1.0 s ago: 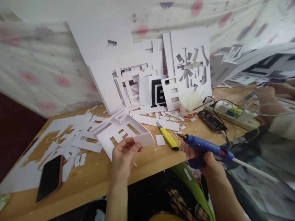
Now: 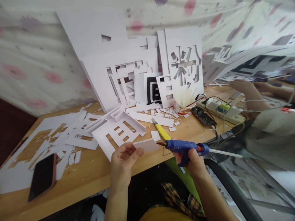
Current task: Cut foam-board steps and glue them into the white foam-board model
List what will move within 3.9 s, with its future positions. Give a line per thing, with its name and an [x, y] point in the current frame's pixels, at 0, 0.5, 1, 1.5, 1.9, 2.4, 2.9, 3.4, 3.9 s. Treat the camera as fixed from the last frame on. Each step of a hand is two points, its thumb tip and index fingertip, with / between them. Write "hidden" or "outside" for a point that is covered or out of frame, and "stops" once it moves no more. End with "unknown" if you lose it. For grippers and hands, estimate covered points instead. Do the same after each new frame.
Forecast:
blue hot glue gun: [185, 149] [182, 151] [181, 151] [184, 150] [178, 150] [176, 137] [188, 121] [186, 120] [180, 121]
rectangular white foam-board strip: [145, 146] [140, 147] [138, 146] [141, 145] [136, 146] [139, 145] [134, 142] [132, 143] [125, 143]
left hand: [141, 148]/[137, 147] [135, 149]/[130, 148] [133, 150]/[128, 149] [136, 150]/[131, 147] [132, 149]/[127, 149] [135, 148]/[130, 148] [130, 146]/[125, 146] [129, 146]/[124, 147] [122, 145]/[120, 146]
right hand: [188, 148]/[174, 153] [186, 153]/[174, 159] [185, 154]/[172, 160] [187, 152]/[170, 149] [181, 152]/[169, 160] [169, 137]/[171, 141] [181, 118]/[186, 127] [178, 119]/[184, 126] unknown

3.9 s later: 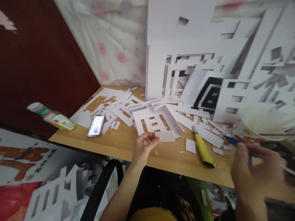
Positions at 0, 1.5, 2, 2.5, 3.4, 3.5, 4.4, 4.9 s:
rectangular white foam-board strip: [164, 137] [149, 118] [154, 110] [149, 112] stops
left hand: [162, 138]/[157, 137] [145, 121]/[143, 120] [150, 110]/[152, 109] [150, 113]/[153, 114] stops

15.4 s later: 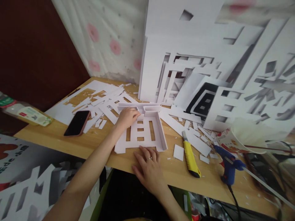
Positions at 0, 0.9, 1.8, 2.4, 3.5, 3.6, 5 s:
yellow utility knife: [190, 157] [190, 157] [190, 157] [190, 157] [190, 157] [190, 157] [157, 157]
rectangular white foam-board strip: [141, 115] [138, 114] [129, 110] stops
small square white foam-board piece: [179, 153] [179, 153] [177, 156] [174, 171] [140, 116] [140, 117] [140, 120]
left hand: [140, 114]/[138, 119] [139, 114]/[138, 118] [164, 155]/[168, 153] [171, 174]/[174, 168] [140, 118]/[141, 120] stops
right hand: [134, 166]/[134, 155] [134, 167]/[135, 155] [162, 173]/[165, 160] [182, 180]/[180, 176] [165, 174]/[163, 169] [169, 173]/[168, 169] [154, 164]/[157, 151]

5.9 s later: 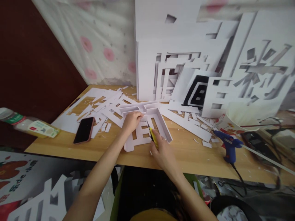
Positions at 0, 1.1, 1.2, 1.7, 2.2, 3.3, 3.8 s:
yellow utility knife: [153, 136] [150, 132] [151, 132] [150, 132] [174, 124] [263, 95] [274, 112]
small square white foam-board piece: [143, 118] [144, 118] [144, 118] [144, 118] [143, 116] [212, 126] [185, 116]
left hand: [141, 116]/[144, 119] [141, 117]/[143, 120] [141, 117]/[143, 120] [141, 117]/[143, 121] [142, 116]/[143, 118] [220, 130]/[219, 132] [194, 117]/[190, 120]
right hand: [153, 142]/[152, 130] [151, 140]/[151, 129] [151, 140]/[151, 129] [152, 139]/[151, 128] [170, 131]/[173, 118] [255, 94]/[228, 105] [267, 109]/[236, 116]

